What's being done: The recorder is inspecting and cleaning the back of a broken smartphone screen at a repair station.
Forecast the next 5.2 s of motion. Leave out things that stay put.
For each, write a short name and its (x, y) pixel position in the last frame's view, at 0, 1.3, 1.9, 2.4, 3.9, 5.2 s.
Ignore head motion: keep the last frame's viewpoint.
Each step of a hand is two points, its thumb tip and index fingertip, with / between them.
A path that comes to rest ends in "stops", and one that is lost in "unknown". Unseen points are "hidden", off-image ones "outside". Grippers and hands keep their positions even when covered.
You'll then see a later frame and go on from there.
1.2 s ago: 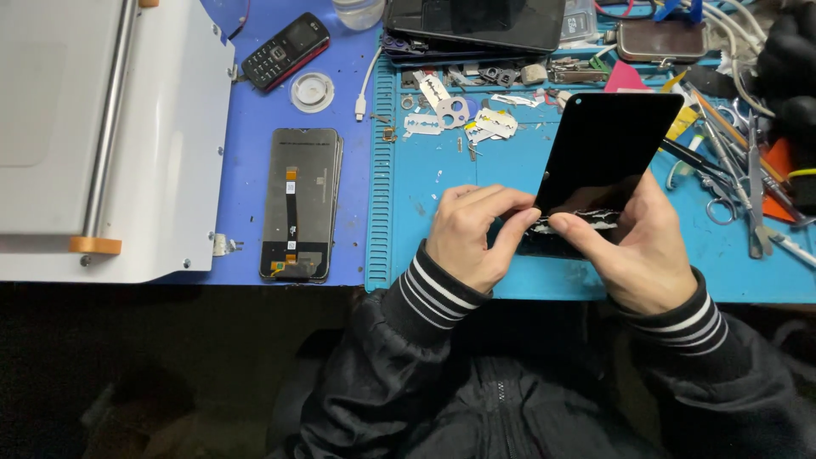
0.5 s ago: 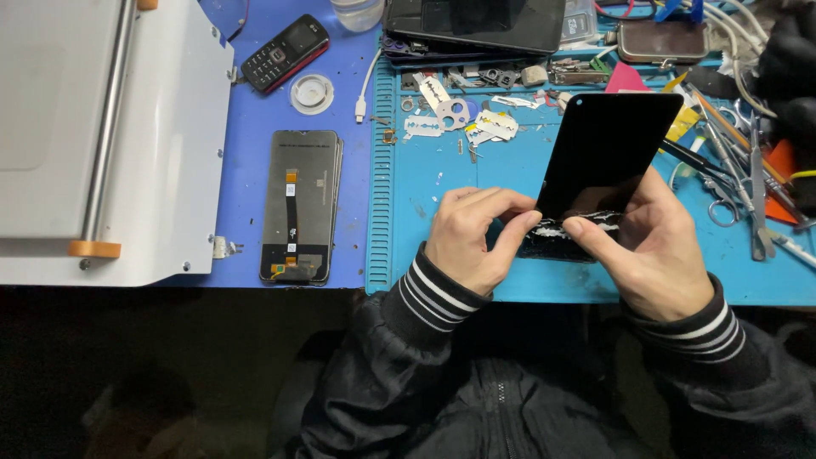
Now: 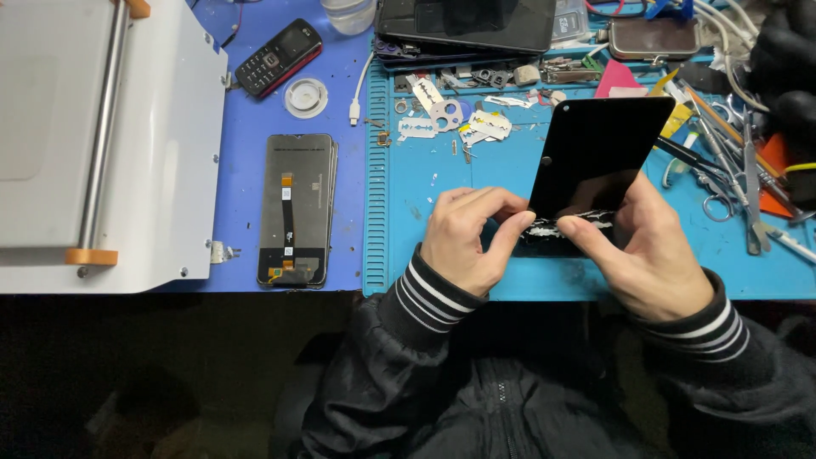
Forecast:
right hand: (565, 222)/(579, 191) (579, 222)/(581, 183) (593, 207)/(585, 172) (580, 227)/(577, 191) (582, 221)/(584, 216) (580, 221)/(583, 212)

